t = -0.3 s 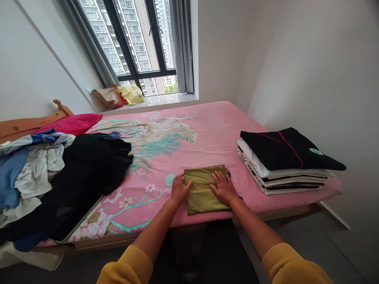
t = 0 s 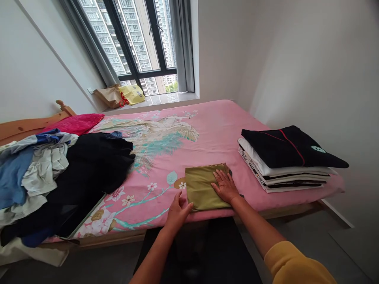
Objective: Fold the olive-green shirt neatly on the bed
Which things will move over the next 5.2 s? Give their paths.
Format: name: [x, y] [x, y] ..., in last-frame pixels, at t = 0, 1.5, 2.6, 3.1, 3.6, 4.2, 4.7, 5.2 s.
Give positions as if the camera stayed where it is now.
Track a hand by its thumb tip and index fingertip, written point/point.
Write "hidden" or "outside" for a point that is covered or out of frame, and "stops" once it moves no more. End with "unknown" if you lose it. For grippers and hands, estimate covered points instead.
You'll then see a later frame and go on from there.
olive-green shirt: [205, 188] [169, 145] [176, 200] [180, 197] [179, 197] [181, 198] stops
left hand: [192, 206]/[182, 193] [150, 158]/[151, 156] [162, 224]/[163, 221] [162, 224]/[165, 223] [164, 224]/[166, 226] [163, 220]/[161, 229] [162, 198]/[157, 204] unknown
right hand: [213, 184]/[214, 173] [195, 141]/[193, 140] [187, 212]/[182, 208] [210, 207]/[211, 210] [202, 211]/[204, 212] [205, 205]/[210, 213] [196, 190]/[198, 193] [196, 180]/[200, 184]

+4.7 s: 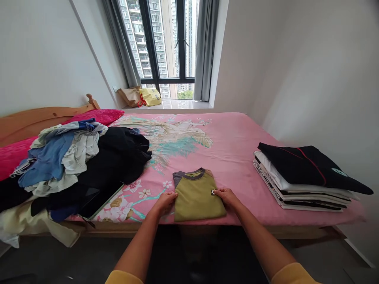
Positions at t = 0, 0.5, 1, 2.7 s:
right hand: [212, 192]/[213, 195] [212, 182]/[215, 187] [210, 174]/[212, 179] [212, 168]/[212, 168]

